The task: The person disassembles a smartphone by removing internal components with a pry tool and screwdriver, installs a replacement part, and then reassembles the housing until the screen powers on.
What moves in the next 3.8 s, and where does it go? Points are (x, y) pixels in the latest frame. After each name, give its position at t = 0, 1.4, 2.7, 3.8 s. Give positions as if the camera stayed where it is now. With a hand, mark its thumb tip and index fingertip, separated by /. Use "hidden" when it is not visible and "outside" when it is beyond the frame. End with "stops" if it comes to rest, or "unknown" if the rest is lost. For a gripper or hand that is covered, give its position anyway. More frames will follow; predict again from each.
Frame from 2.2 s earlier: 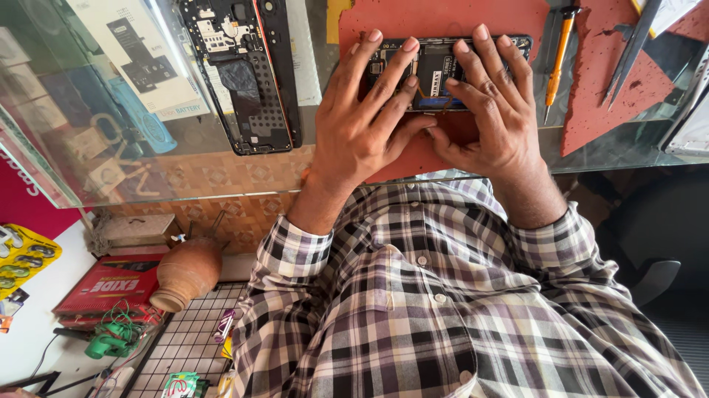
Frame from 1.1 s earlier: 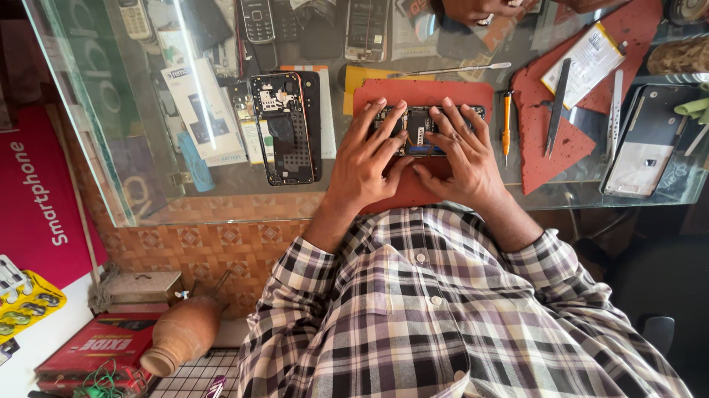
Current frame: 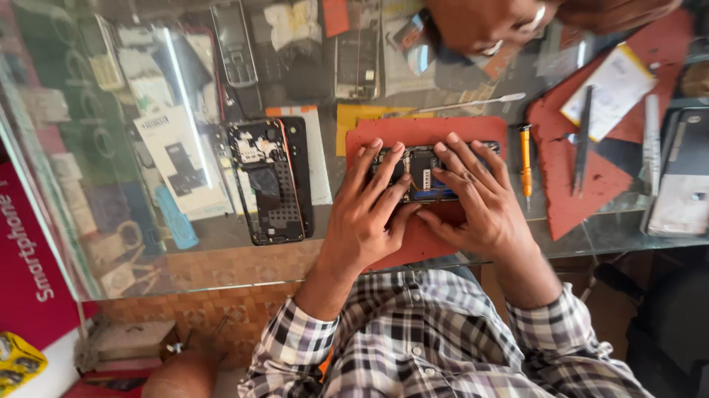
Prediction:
left hand: (412, 203)/(407, 179) (408, 200)/(396, 167) (406, 198)/(403, 172) (400, 203)/(397, 179)
right hand: (421, 209)/(438, 169) (422, 201)/(428, 193) (426, 196)/(431, 192) (427, 214)/(427, 204)

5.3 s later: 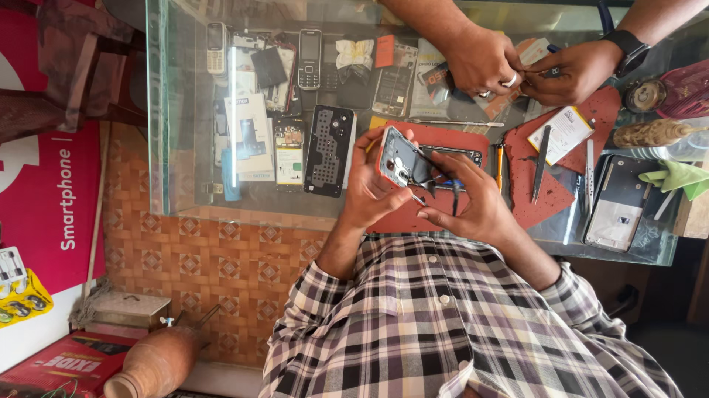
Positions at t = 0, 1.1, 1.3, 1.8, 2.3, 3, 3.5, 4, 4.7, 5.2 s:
opened black smartphone: (443, 166) (423, 170) (425, 169) (424, 170) (426, 169) (426, 171) (427, 169) (427, 166) (423, 149) (420, 151)
orange-edged phone housing frame: (408, 164) (421, 168) (423, 167) (422, 168) (424, 169) (424, 171) (426, 168) (426, 166) (421, 146) (418, 149)
left hand: (410, 189)/(381, 126) (400, 198)/(395, 151) (399, 197)/(393, 153) (398, 196)/(391, 159) (400, 200)/(391, 157) (399, 200)/(394, 160) (397, 188)/(396, 154) (403, 193)/(399, 154) (420, 168)/(373, 126) (437, 172)/(386, 116)
right hand: (420, 217)/(434, 153) (435, 200)/(443, 146) (435, 202)/(443, 148) (434, 202)/(441, 148) (437, 202)/(443, 149) (436, 202)/(444, 148) (438, 200)/(439, 153) (440, 197)/(437, 157) (450, 172)/(436, 142) (439, 187)/(432, 150)

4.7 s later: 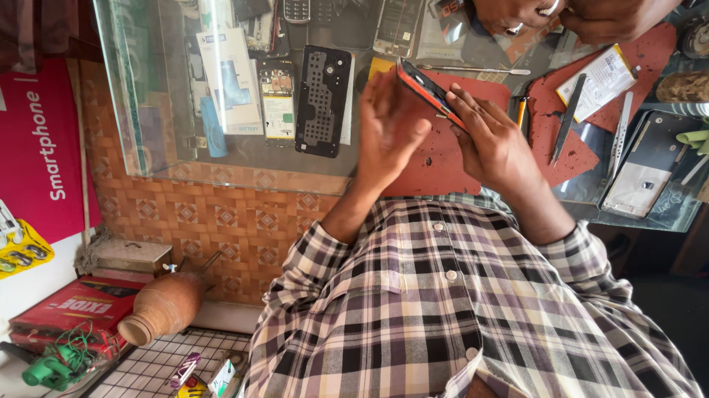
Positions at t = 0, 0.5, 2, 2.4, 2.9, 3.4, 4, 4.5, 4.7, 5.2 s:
opened black smartphone: (435, 101) (432, 103) (360, 102) (309, 144) (306, 174) (297, 173) (302, 171) (304, 168) (301, 158) (377, 91)
orange-edged phone housing frame: (433, 97) (430, 100) (356, 101) (309, 144) (306, 174) (298, 171) (303, 170) (303, 169) (300, 160) (377, 93)
left hand: (429, 123)/(380, 69) (447, 129)/(396, 58) (364, 122)/(305, 67) (315, 155)/(267, 130) (317, 181)/(287, 177) (309, 181)/(281, 178) (313, 180)/(285, 177) (324, 174)/(276, 163) (317, 164)/(255, 157) (387, 101)/(323, 75)
right hand: (461, 130)/(451, 94) (448, 146)/(445, 103) (392, 138)/(373, 81) (335, 164)/(308, 142) (328, 186)/(309, 170) (320, 181)/(305, 168) (322, 179)/(313, 167) (331, 180)/(317, 169) (335, 173)/(312, 158) (410, 111)/(394, 86)

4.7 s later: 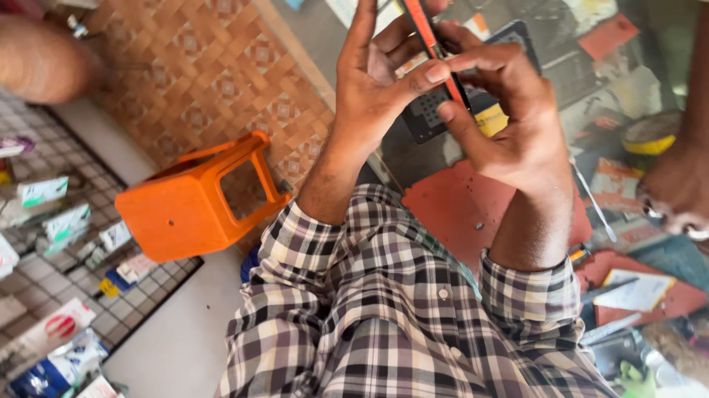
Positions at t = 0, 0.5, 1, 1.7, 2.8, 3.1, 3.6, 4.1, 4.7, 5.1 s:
opened black smartphone: (436, 46) (600, 80) (608, 176) (600, 182) (607, 188) (622, 169) (627, 176) (644, 198) (632, 196) (630, 193)
orange-edged phone housing frame: (433, 46) (597, 80) (609, 175) (598, 183) (604, 190) (618, 174) (631, 178) (652, 197) (648, 196) (641, 191)
left hand: (439, 72)/outside (592, 102)/outside (591, 163)/(599, 139) (564, 176)/(597, 169) (582, 179)/(642, 129) (594, 170)/(630, 39) (613, 204)/(699, 61) (624, 233)/outside (608, 228)/outside (606, 225)/outside
right hand: (448, 106)/(457, 65) (596, 138)/(639, 104) (608, 206)/(636, 189) (600, 204)/(629, 195) (607, 217)/(632, 219) (607, 211)/(631, 225) (585, 231)/(623, 231) (615, 237)/(644, 211) (635, 223)/(642, 216) (620, 221)/(628, 213)

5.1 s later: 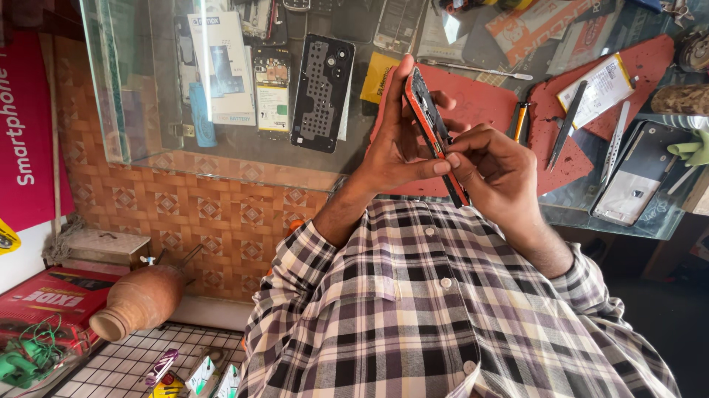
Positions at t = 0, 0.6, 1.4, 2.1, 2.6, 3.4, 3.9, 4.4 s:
opened black smartphone: (434, 142) (429, 124) (439, 204) (425, 180) (434, 188) (436, 199) stops
orange-edged phone housing frame: (438, 135) (430, 122) (439, 202) (425, 180) (434, 188) (436, 199) stops
metal pry tool: (479, 70) (479, 70) (479, 70) (472, 66) (527, 97) (565, 206) (558, 210) (553, 218)
left hand: (450, 167)/(404, 63) (449, 167)/(399, 64) (437, 178)/(483, 158) (409, 153)/(461, 157) (419, 157)/(475, 169) (427, 161)/(468, 195) (429, 157)/(461, 203) (430, 158)/(463, 204)
right hand: (453, 158)/(451, 150) (452, 166)/(451, 155) (472, 152)/(464, 141) (505, 81)/(507, 70) (543, 74)/(546, 73) (478, 175)/(492, 174) (475, 173)/(487, 176) (473, 172)/(482, 178)

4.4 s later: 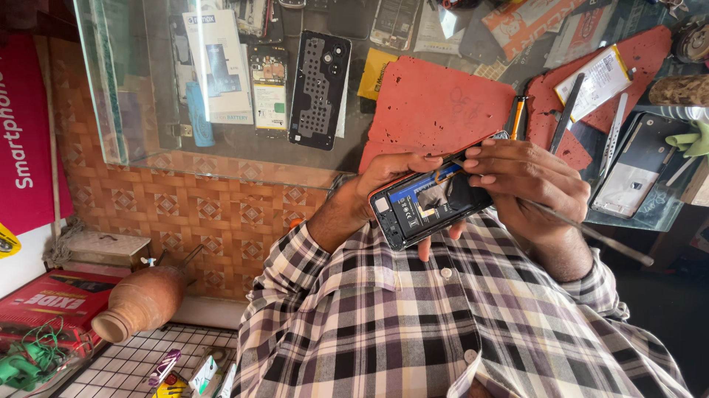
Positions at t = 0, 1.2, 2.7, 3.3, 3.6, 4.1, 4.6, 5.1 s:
opened black smartphone: (439, 195) (454, 193) (472, 162) (443, 135) (436, 133) (437, 134) (437, 113) (461, 136)
orange-edged phone housing frame: (439, 195) (454, 193) (473, 145) (443, 128) (436, 128) (438, 130) (429, 87) (461, 134)
metal pry tool: (559, 217) (657, 197) (642, 179) (539, 147) (514, 160) (480, 164) (515, 140) (523, 188)
left hand: (434, 156)/(466, 202) (443, 213)/(487, 139) (422, 174)/(459, 154) (370, 106)/(419, 108) (419, 135)/(413, 125) (428, 144)/(429, 130) (410, 107)/(415, 84) (454, 155)/(452, 113)
right hand: (477, 170)/(487, 176) (590, 170)/(574, 135) (516, 159)/(528, 133) (469, 136)/(482, 123) (461, 136)/(471, 118) (459, 139)/(465, 125) (464, 121)/(469, 114) (477, 132)/(487, 125)

